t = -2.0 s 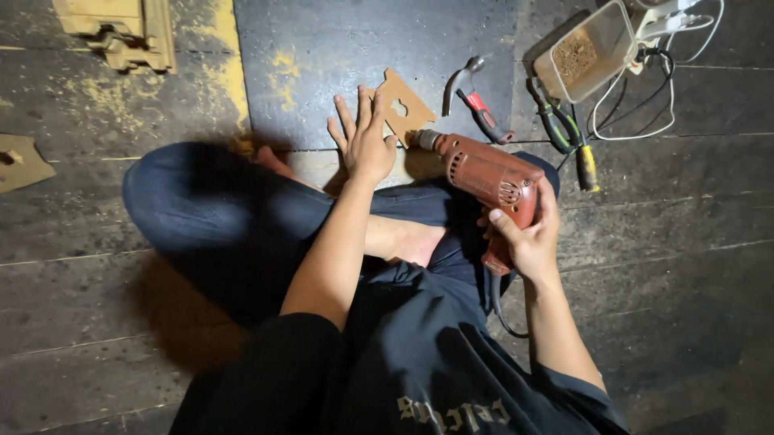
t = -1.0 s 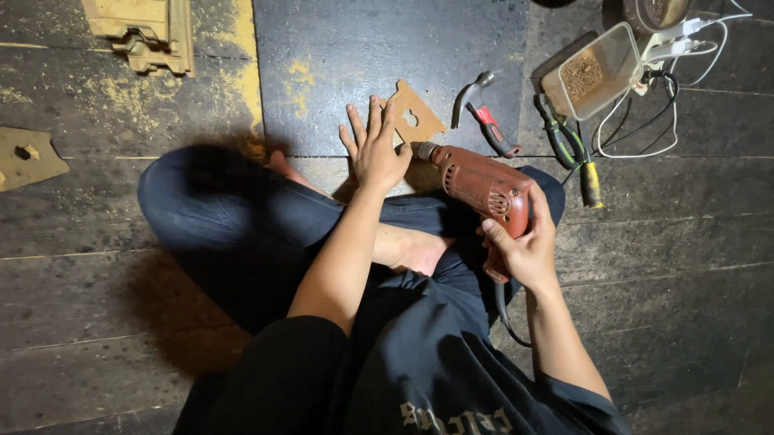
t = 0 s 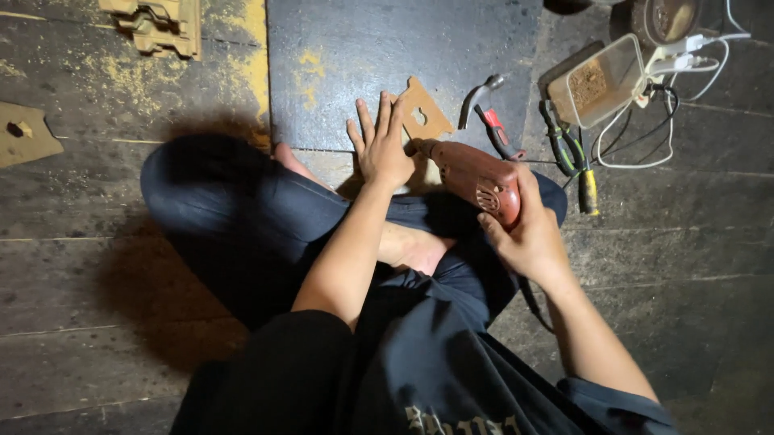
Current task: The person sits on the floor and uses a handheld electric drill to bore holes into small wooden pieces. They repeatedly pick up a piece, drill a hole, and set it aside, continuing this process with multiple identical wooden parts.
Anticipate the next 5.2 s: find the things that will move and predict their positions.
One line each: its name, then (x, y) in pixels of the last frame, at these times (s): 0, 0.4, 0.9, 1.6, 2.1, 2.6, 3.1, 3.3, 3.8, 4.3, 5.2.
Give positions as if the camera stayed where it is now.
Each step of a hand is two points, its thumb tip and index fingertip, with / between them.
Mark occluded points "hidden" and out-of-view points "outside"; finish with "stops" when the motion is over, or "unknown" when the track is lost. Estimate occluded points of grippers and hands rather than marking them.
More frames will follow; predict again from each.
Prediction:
red electric drill: (478, 181) (466, 163) (471, 166) (478, 122) (467, 120) (446, 116) (493, 129) (492, 141) (486, 146) (471, 141) (561, 176)
tan wooden piece with keyhole cutout: (421, 114) (421, 114) (419, 114) (413, 114) (412, 116) (410, 101) (418, 118) stops
left hand: (416, 153)/(399, 101) (414, 157)/(397, 102) (401, 163)/(396, 102) (391, 114)/(391, 95) (393, 112)/(390, 95) (410, 124)/(388, 94) (399, 127)/(395, 95) (402, 129)/(397, 96) (403, 133)/(399, 98) (408, 133)/(399, 97) (413, 142)/(438, 114)
right hand: (477, 216)/(506, 157) (473, 204)/(488, 139) (482, 201)/(499, 141) (481, 152)/(510, 93) (465, 156)/(492, 90) (446, 156)/(463, 85) (493, 162)/(529, 100) (492, 172)/(529, 116) (487, 176)/(521, 118) (468, 179)/(495, 112) (566, 211)/(614, 158)

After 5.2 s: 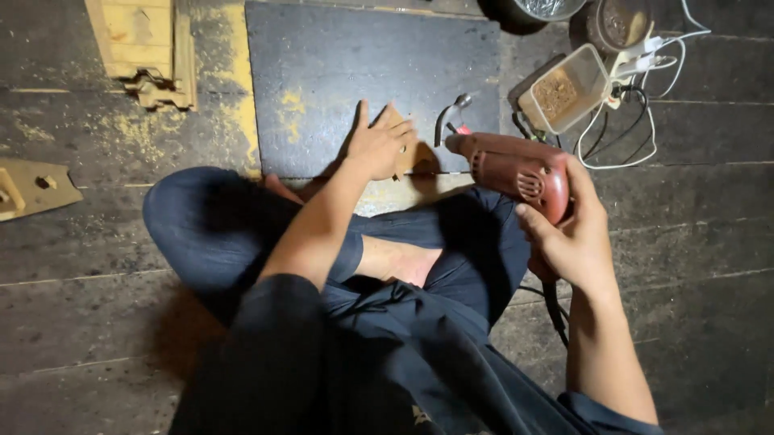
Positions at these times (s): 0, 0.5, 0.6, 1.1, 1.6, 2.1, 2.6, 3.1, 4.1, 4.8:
red electric drill: (518, 173) (506, 176) (501, 176) (471, 172) (458, 171) (448, 165) (435, 161) (446, 117) (403, 125) (406, 122)
left hand: (393, 162)/(413, 134) (366, 148)/(362, 110) (382, 155)/(371, 117) (396, 160)/(372, 119) (393, 159)/(372, 117) (396, 169)/(371, 118) (385, 175)/(371, 117) (362, 137)/(362, 118) (368, 136)/(365, 119) (382, 146)/(361, 116)
right hand: (527, 204)/(562, 150) (512, 206)/(548, 158) (507, 207)/(539, 160) (481, 197)/(508, 151) (464, 196)/(494, 149) (445, 197)/(462, 132) (438, 193)/(448, 134) (454, 144)/(476, 83) (408, 159)/(418, 96) (415, 157)/(427, 92)

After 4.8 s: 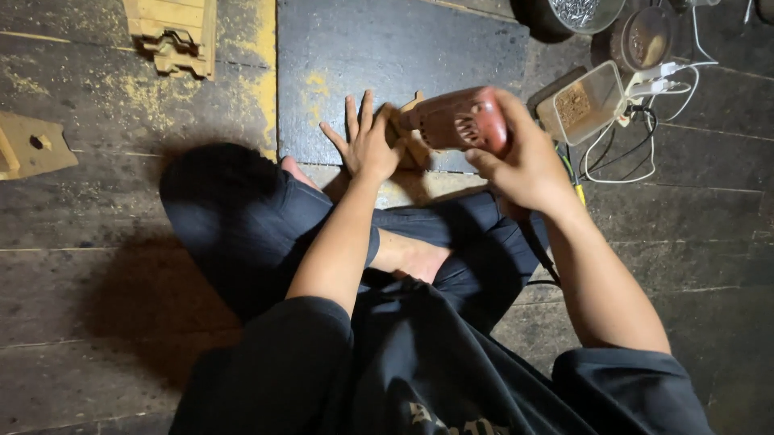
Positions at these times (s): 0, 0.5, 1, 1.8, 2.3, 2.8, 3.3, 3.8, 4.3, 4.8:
red electric drill: (457, 121) (475, 143) (465, 146) (503, 161) (561, 200) (552, 200) (547, 197) (544, 193) (538, 204) (526, 208)
tan wooden piece with keyhole cutout: (409, 133) (414, 127) (412, 126) (408, 126) (401, 114) outside outside stops
yellowish wooden piece with keyhole cutout: hidden hidden hidden outside outside outside outside outside (392, 126) (422, 135)
left hand: (407, 138)/(387, 105) (399, 140)/(388, 104) (403, 141)/(387, 104) (405, 152)/(388, 103) (420, 142)/(404, 101) outside outside outside (383, 93)/(391, 74) (409, 156)/(403, 121)
right hand: (464, 158)/(482, 93) (478, 169)/(500, 113) (469, 179)/(491, 117) (510, 190)/(538, 131) (569, 238)/(546, 222) (559, 239)/(547, 214) (556, 233)/(542, 214) (551, 227)/(547, 210) (540, 236)/(556, 216) (524, 239)/(551, 211)

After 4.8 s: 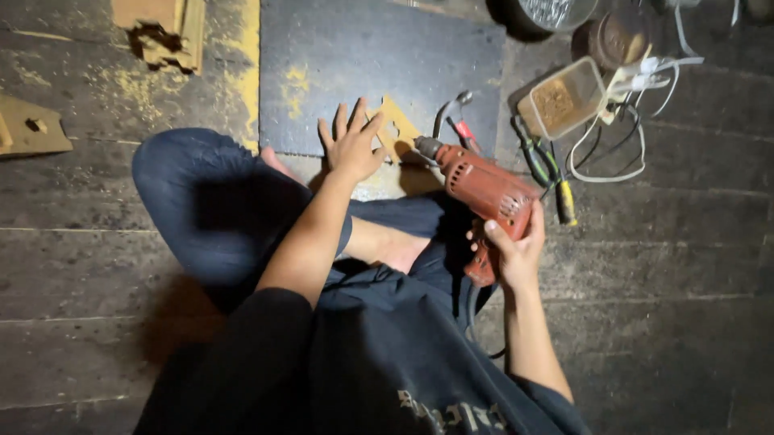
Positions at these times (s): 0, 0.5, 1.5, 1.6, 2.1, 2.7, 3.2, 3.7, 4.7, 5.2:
red electric drill: (490, 193) (473, 179) (428, 153) (426, 150) (433, 142) (423, 106) (409, 102) (400, 97) (434, 127) (425, 128)
left hand: (384, 149)/(379, 117) (393, 150)/(383, 112) (374, 166)/(381, 112) (374, 167)/(380, 112) (385, 162)/(376, 106) (371, 124)/(371, 105) (376, 132)/(371, 107) (382, 129)/(375, 106) (380, 140)/(373, 102) (380, 139)/(371, 102)
right hand: (487, 223)/(515, 196) (472, 206)/(501, 168) (432, 187)/(445, 129) (430, 186)/(441, 129) (442, 172)/(461, 115) (425, 129)/(446, 74) (415, 132)/(424, 81) (410, 133)/(416, 72) (440, 152)/(458, 102) (434, 161)/(458, 99)

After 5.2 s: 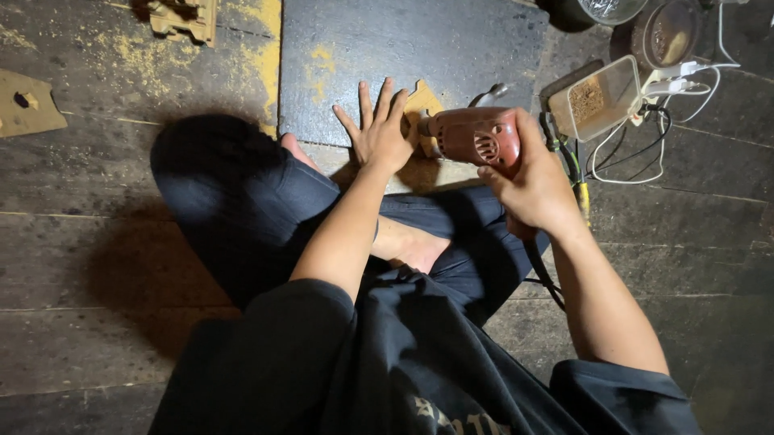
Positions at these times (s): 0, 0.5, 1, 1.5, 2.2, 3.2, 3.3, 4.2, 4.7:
red electric drill: (475, 137) (469, 138) (552, 169) (538, 164) (502, 168) (492, 168) (488, 165) (490, 122) (475, 118)
yellowish wooden piece with keyhole cutout: (421, 114) (421, 109) (430, 120) (411, 86) (430, 115) (431, 115) (430, 114) (424, 117) (420, 117)
left hand: (410, 133)/(404, 90) (412, 146)/(404, 91) (412, 126)/(429, 99) (405, 109)/(395, 73) (420, 143)/(418, 104) (426, 148)/(418, 103) (417, 154)/(418, 101) (395, 117)/(394, 86) (407, 112)/(400, 92)
right hand: (482, 174)/(516, 108) (479, 172)/(496, 111) (549, 198)/(593, 144) (540, 194)/(585, 148) (506, 195)/(540, 149) (489, 199)/(516, 142) (493, 198)/(521, 141) (492, 150)/(522, 98) (477, 145)/(503, 93)

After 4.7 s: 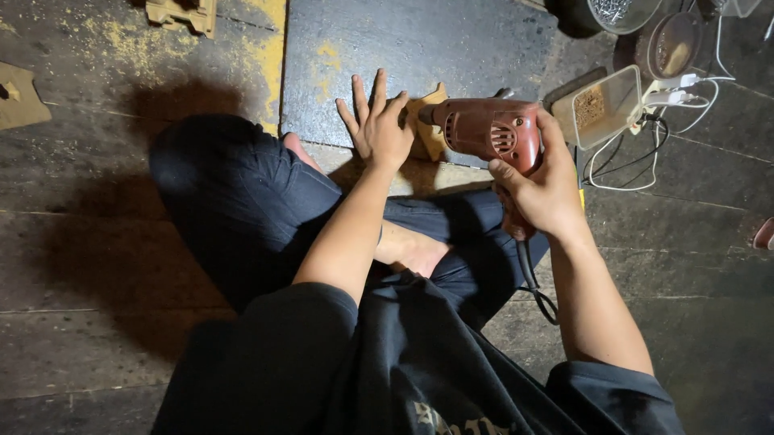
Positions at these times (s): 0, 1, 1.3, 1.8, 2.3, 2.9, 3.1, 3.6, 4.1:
red electric drill: (492, 133) (479, 120) (514, 137) (511, 154) (503, 154) (490, 149) (487, 149) (554, 184) (618, 324)
yellowish wooden piece with keyhole cutout: (427, 122) (426, 121) (434, 122) (433, 121) (433, 120) (431, 117) (433, 115) (435, 122) (448, 118)
left hand: (414, 116)/(408, 96) (417, 136)/(405, 100) (417, 137)/(416, 89) (418, 139)/(414, 93) (421, 140)/(413, 92) (419, 148)/(412, 91) (431, 148)/(413, 92) (418, 143)/(411, 93) (464, 144)/(428, 92)
right hand: (493, 161)/(522, 109) (485, 158)/(505, 95) (516, 169)/(543, 112) (513, 185)/(547, 134) (507, 183)/(535, 130) (494, 190)/(512, 126) (492, 192)/(510, 127) (547, 219)/(592, 162) (612, 345)/(607, 332)

